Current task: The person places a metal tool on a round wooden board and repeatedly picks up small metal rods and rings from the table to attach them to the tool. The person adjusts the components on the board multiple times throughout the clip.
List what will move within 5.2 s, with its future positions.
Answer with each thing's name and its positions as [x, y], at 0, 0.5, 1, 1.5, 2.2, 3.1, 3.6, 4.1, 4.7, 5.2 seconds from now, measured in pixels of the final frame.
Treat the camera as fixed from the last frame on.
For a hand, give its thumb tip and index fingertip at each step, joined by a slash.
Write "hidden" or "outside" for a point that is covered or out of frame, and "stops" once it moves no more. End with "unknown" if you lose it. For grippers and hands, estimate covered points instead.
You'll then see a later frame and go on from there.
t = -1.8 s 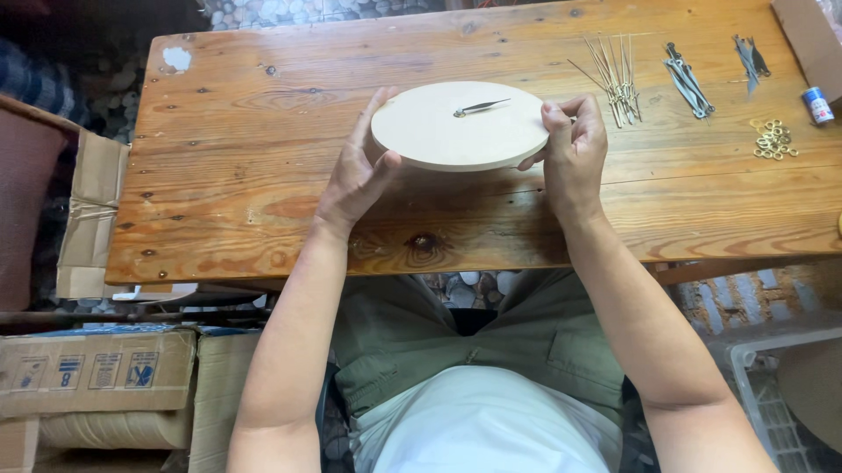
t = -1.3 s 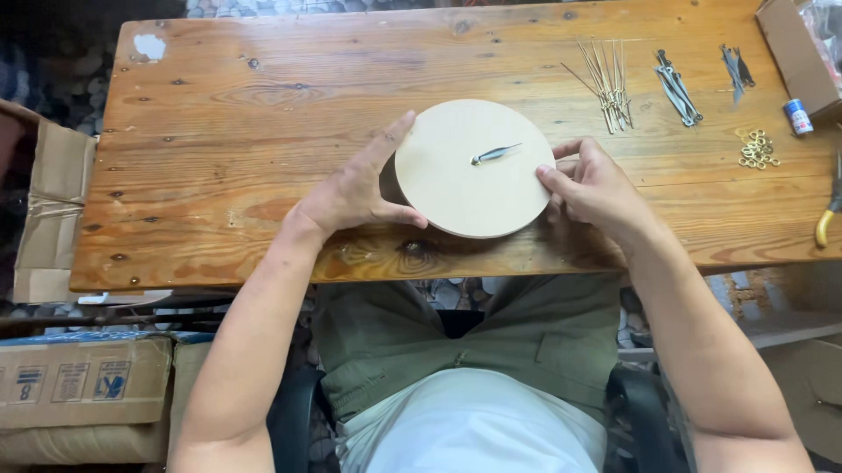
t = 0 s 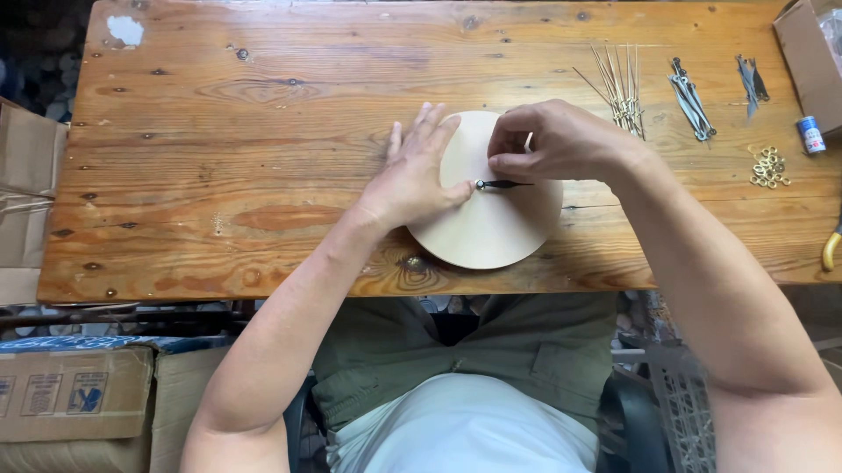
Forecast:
left hand: [474, 189]/[459, 122] [475, 183]/[449, 120] [477, 187]/[451, 122] [478, 184]/[450, 118] [473, 186]/[467, 148] [458, 210]/[475, 190] [458, 209]/[476, 191] [462, 206]/[474, 189] stops
right hand: [494, 166]/[497, 162] [489, 175]/[504, 171] [485, 174]/[500, 169] [487, 174]/[503, 172] [498, 176]/[501, 174] [499, 201]/[490, 191] [499, 204]/[488, 191] [500, 207]/[482, 191] [508, 202]/[489, 189] [509, 197]/[491, 186]

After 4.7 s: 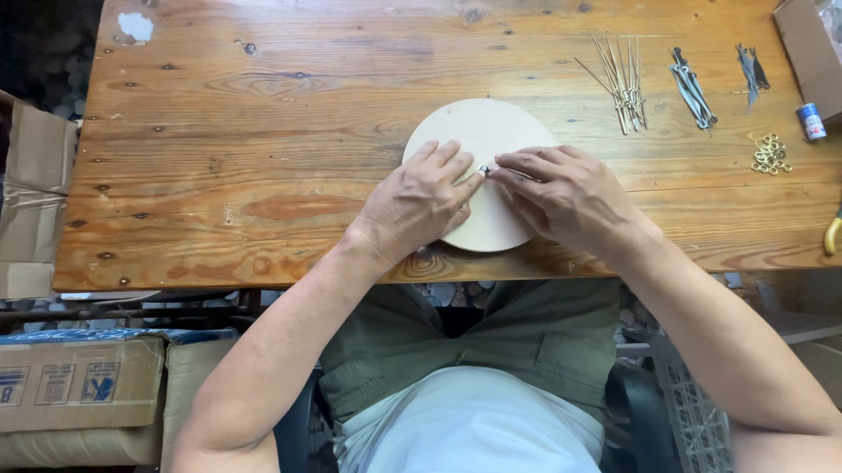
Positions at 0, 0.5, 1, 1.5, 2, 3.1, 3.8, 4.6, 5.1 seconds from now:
round wooden clock board: [483, 173] [483, 173] [483, 173] [479, 143] [481, 146] [486, 155] [524, 184] [554, 202] [504, 152]
short black clock hand: [508, 175] [509, 172] [508, 173] [498, 132] [497, 134] [502, 140] [536, 153] [549, 153] [525, 134]
left hand: [468, 196]/[480, 175] [468, 193]/[482, 173] [452, 256]/[442, 128] [457, 202]/[412, 108] [463, 202]/[411, 123] [450, 188]/[414, 133] [470, 206]/[465, 196] [540, 288]/[592, 288] [432, 187]/[444, 184]
right hand: [514, 190]/[494, 177] [514, 185]/[497, 174] [564, 169]/[567, 136] [568, 123]/[549, 113] [566, 124]/[545, 113] [572, 122]/[542, 114] [576, 133]/[539, 122] [536, 120]/[496, 111] [579, 99]/[562, 75]

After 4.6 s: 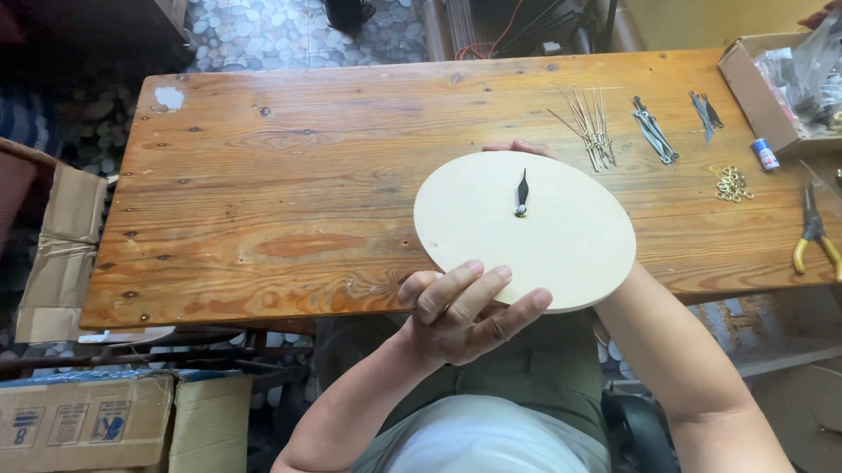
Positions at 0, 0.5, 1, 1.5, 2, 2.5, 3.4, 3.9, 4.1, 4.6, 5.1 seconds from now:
round wooden clock board: [525, 231] [485, 192] [463, 196] stops
short black clock hand: [522, 191] [504, 175] [482, 190] stops
left hand: [514, 305]/[557, 302] [422, 224]/[432, 221] [393, 191]/[411, 191] [389, 201]/[418, 194] [425, 200]/[434, 178] [467, 195]/[466, 189] stops
right hand: [511, 163]/[477, 157] [549, 145]/[533, 125] [533, 176]/[520, 160] [535, 176]/[522, 161] [530, 170]/[525, 156] [480, 202]/[479, 182] [524, 176]/[514, 169] [493, 198]/[497, 186] [493, 196]/[498, 187] [497, 199]/[477, 185] [499, 201]/[486, 190]

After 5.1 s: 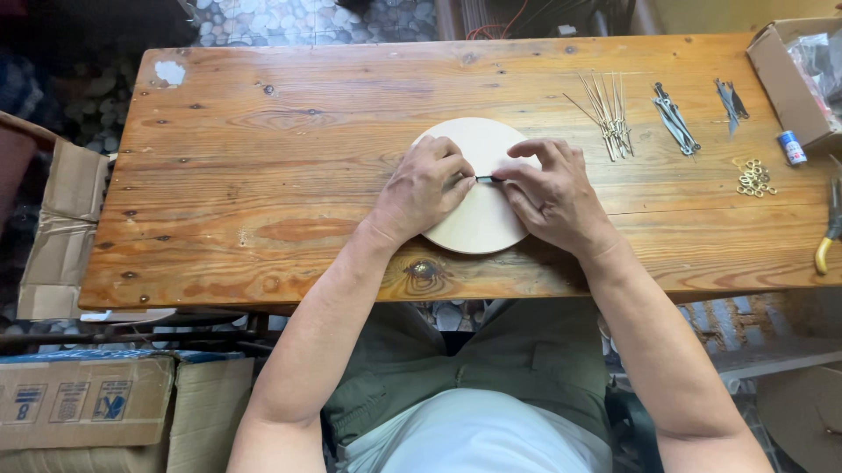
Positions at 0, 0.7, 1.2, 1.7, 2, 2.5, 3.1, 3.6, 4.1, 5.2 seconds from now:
left hand: [471, 182]/[469, 178] [469, 181]/[466, 178] [469, 182]/[466, 179] [461, 177]/[457, 176] [460, 178]/[457, 177] [458, 178]/[452, 179] [454, 181]/[453, 174] [460, 186]/[461, 184] [462, 185]/[462, 185] [448, 170]/[433, 177]
right hand: [508, 189]/[496, 177] [511, 185]/[510, 174] [512, 181]/[512, 175] [515, 178]/[516, 173] [522, 175]/[517, 169] [523, 178]/[518, 171] [520, 172]/[518, 167] [519, 173]/[518, 165] [518, 174]/[518, 168] [592, 136]/[589, 134]

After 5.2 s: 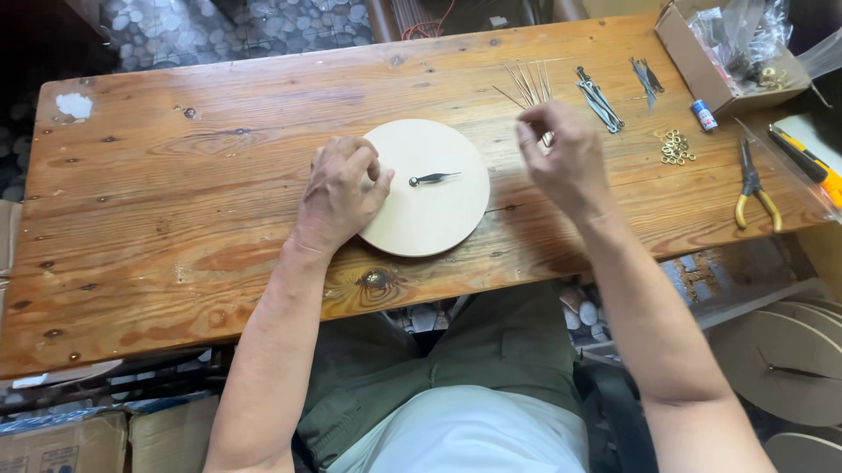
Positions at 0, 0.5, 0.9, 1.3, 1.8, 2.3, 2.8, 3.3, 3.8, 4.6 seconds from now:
long black clock hand: hidden hidden hidden hidden [607, 65] [409, 139] [411, 147] [406, 141] [419, 147] [459, 148]
left hand: [387, 174]/[372, 183] [386, 170]/[375, 171] [386, 169]/[376, 172] [386, 168]/[376, 172] [378, 166]/[368, 166] [393, 164]/[366, 122] [395, 161]/[392, 163] [388, 157]/[386, 164] [407, 167]/[403, 173] [412, 171]/[407, 170]
right hand: [521, 126]/[518, 123] [621, 115]/[633, 112] [619, 121]/[629, 122] [622, 117]/[630, 117] [626, 88]/[632, 90] [445, 130]/[440, 119] [446, 138]/[440, 115] [430, 158]/[432, 142] [430, 144]/[432, 135] [457, 130]/[457, 119]

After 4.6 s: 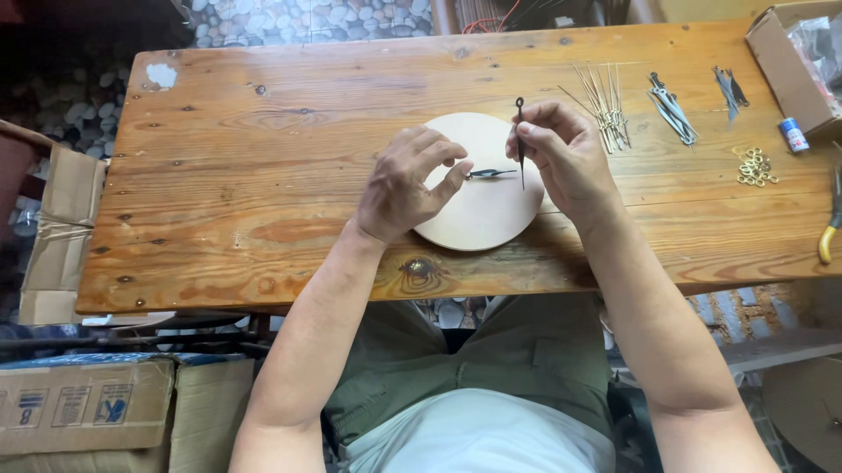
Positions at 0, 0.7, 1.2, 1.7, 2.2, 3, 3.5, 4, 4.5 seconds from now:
short black clock hand: [489, 173] [489, 173] [489, 173] [489, 173] [489, 173] [488, 159] [482, 157] stops
long black clock hand: [521, 145] [495, 162] [505, 164] [507, 169] [508, 168] [506, 178] stops
left hand: [472, 163]/[467, 161] [459, 151]/[465, 144] [462, 160]/[465, 162] [464, 166]/[465, 171] [453, 207]/[454, 163] [455, 195]/[445, 181] [459, 201]/[443, 188] [460, 200]/[450, 186] [462, 194]/[461, 183]
right hand: [522, 127]/[523, 115] [487, 159]/[479, 151] [480, 167]/[480, 158] [480, 173]/[479, 164] [489, 170]/[486, 162] [487, 178]/[485, 170] [482, 181]/[480, 173] stops

